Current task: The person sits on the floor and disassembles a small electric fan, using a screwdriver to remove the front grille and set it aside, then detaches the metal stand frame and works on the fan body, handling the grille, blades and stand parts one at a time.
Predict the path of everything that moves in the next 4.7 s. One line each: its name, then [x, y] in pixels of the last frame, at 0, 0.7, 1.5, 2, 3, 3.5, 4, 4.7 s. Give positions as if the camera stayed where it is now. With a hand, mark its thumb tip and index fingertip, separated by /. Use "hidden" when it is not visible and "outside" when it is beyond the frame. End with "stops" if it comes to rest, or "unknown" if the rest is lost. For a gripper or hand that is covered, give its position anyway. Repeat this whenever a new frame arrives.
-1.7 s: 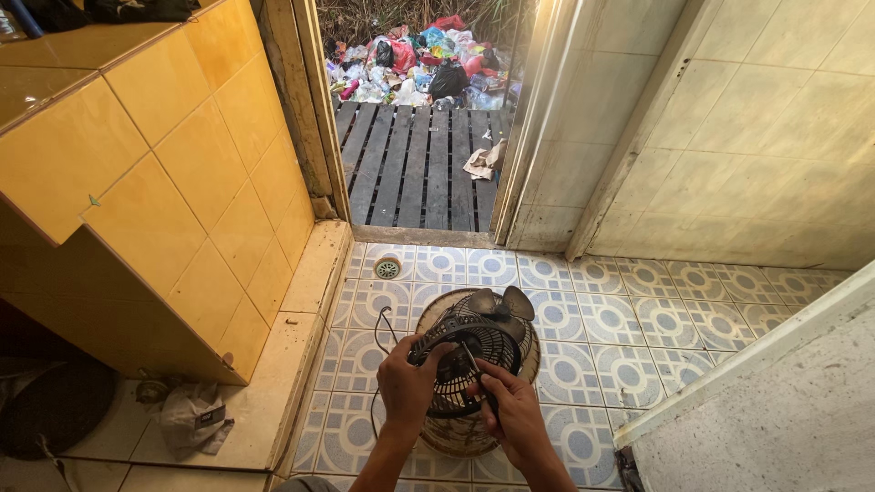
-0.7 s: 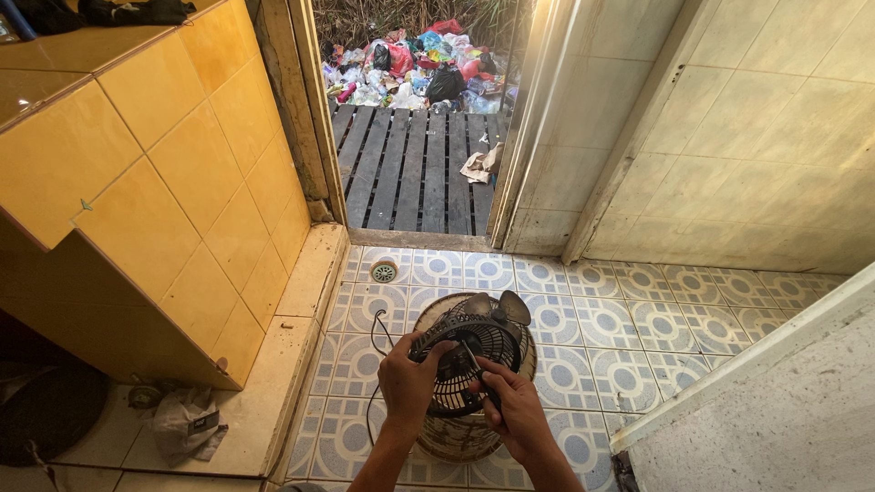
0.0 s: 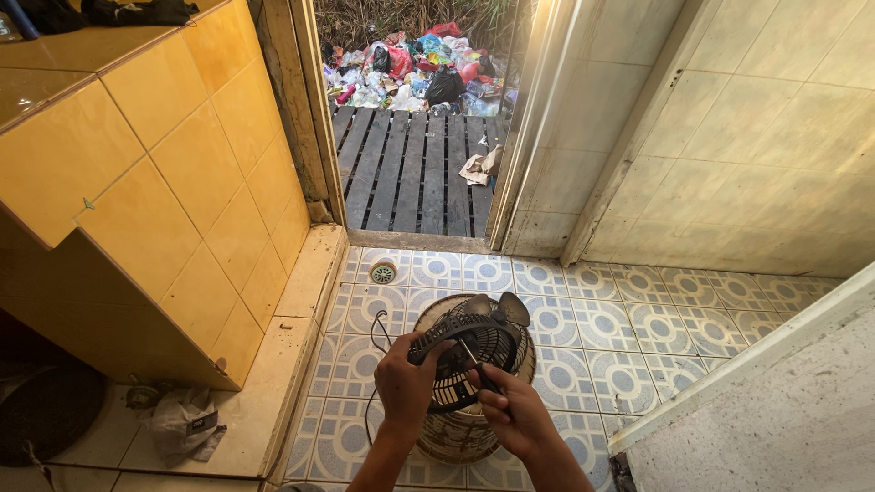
black-handled screwdriver: [483, 374] [481, 355] [476, 362] [480, 354] stops
right hand: [491, 365]/[478, 367] [480, 366]/[489, 368] [476, 370]/[498, 365] [478, 363]/[488, 359] [492, 365]/[499, 389] [490, 378]/[491, 367] [491, 367]/[495, 370] [485, 374]/[491, 364]

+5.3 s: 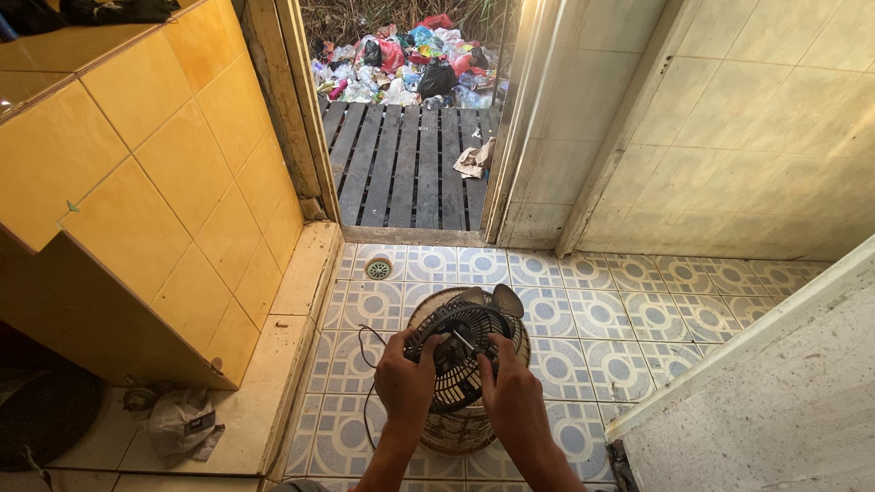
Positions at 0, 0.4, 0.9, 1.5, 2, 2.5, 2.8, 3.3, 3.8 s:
black-handled screwdriver: [480, 353] [481, 352] [474, 351] [486, 342] [489, 342] [501, 345] [504, 344] [504, 340] [496, 333]
left hand: [436, 336]/[413, 334] [433, 333]/[412, 331] [428, 339]/[407, 338] [434, 332]/[420, 332] [430, 332]/[423, 336] [409, 329]/[408, 317] [416, 337]/[407, 331] [471, 362]/[406, 310] [463, 359]/[419, 329]
right hand: [480, 360]/[492, 341] [486, 370]/[491, 346] [474, 362]/[478, 339] [488, 351]/[495, 336] [487, 346]/[489, 342] [510, 349]/[501, 345] [507, 346]/[503, 343] [499, 340]/[499, 336] [496, 337]/[492, 333]

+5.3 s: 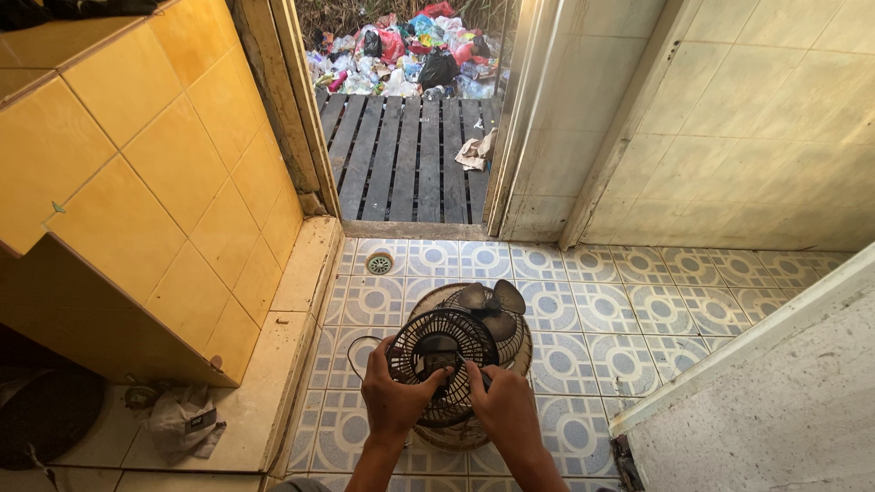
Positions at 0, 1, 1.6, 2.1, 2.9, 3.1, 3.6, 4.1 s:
small black fan body with grille and motor: [440, 364] [435, 353] [439, 347] [438, 349] [448, 346] [445, 345] [447, 351] [435, 337]
black-handled screwdriver: [484, 377] [476, 351] [472, 344] [473, 349] [482, 340] stops
left hand: [445, 367]/[393, 337] [443, 357]/[383, 332] [441, 351]/[390, 322] [431, 350]/[399, 335] [442, 347]/[407, 335] [439, 346]/[402, 334] [409, 335]/[402, 333] [388, 337]/[399, 334]
right hand: [469, 364]/[482, 392] [475, 359]/[473, 335] [476, 358]/[474, 338] [473, 358]/[481, 345] [480, 360]/[484, 338] [488, 346]/[494, 356] [476, 353]/[492, 325] [485, 353]/[489, 329]

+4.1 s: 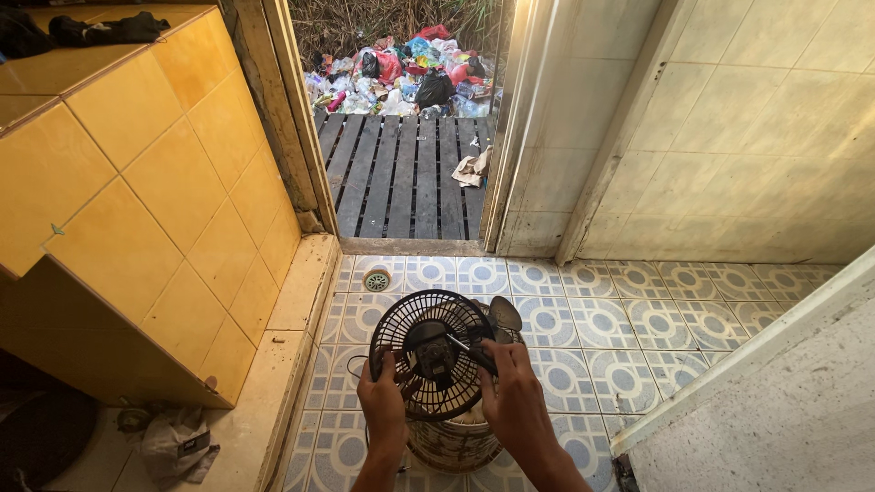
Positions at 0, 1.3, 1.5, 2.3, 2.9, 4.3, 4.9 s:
small black fan body with grille and motor: [432, 354] [445, 373] [445, 372] [445, 365] [437, 338] [453, 362] [436, 365]
black-handled screwdriver: [477, 354] [482, 363] [480, 361] [484, 340] [486, 329] [499, 376] [500, 372]
left hand: [385, 354]/[396, 351] [395, 363]/[406, 359] [391, 363]/[403, 359] [390, 349]/[408, 347] [387, 347]/[393, 338] [398, 353]/[414, 353] [383, 346]/[403, 347]
right hand: [481, 370]/[485, 345] [468, 367]/[501, 307] [488, 359]/[504, 330] [488, 346]/[491, 327] [499, 336]/[501, 319] [503, 384]/[507, 373] [511, 373]/[494, 365]

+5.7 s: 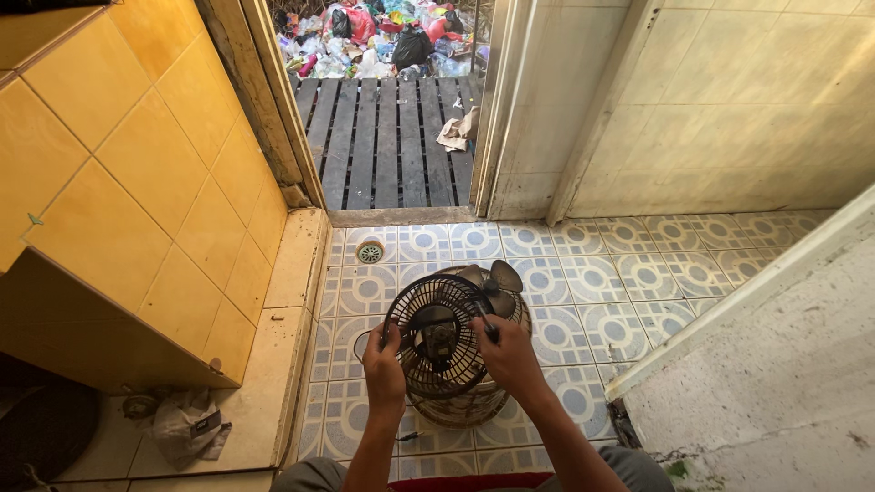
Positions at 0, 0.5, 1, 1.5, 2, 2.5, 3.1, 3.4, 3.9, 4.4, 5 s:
small black fan body with grille and motor: [437, 335] [438, 336] [427, 331] [418, 325] [456, 276] [449, 333] [450, 326] [484, 280] [484, 291] [468, 297] [441, 328]
black-handled screwdriver: [488, 327] [469, 318] [455, 309] [461, 297] [530, 281] [509, 329] [519, 320] [557, 275] [545, 273] [543, 284] [517, 313]
left hand: [388, 325]/[400, 322] [394, 327]/[400, 314] [381, 319]/[394, 311] [368, 317]/[386, 319] [408, 270]/[407, 259] [400, 319]/[408, 320] [398, 316]/[408, 309] [442, 268]/[440, 264] [453, 284]/[437, 283] [431, 301]/[433, 292] [393, 323]/[409, 315]
right hand: [474, 320]/[473, 331] [457, 319]/[461, 322] [444, 313]/[449, 316] [445, 302]/[447, 313] [507, 282]/[497, 288] [492, 329]/[495, 338] [500, 319]/[498, 323] [537, 270]/[532, 278] [529, 272]/[525, 276] [523, 279]/[516, 272] [503, 308]/[500, 308]

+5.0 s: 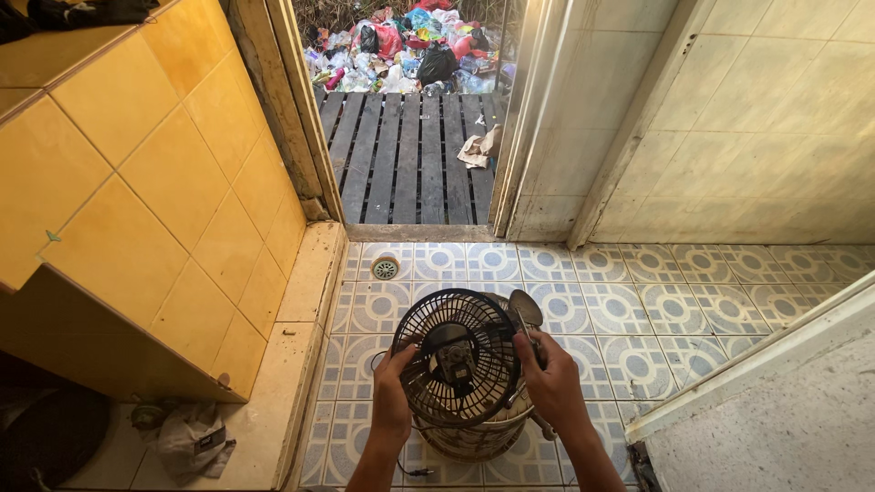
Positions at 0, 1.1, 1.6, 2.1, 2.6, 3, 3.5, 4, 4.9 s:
black-handled screwdriver: [535, 346] [498, 365] [474, 375] [500, 375] [500, 375] [491, 363] [487, 355] stops
right hand: [520, 340]/[517, 339] [473, 369]/[484, 377] [463, 371]/[463, 358] [500, 382]/[496, 369] [491, 375]/[487, 367] [492, 364]/[488, 364] [498, 360]/[504, 365] [485, 351]/[501, 347] [495, 366]/[497, 354]

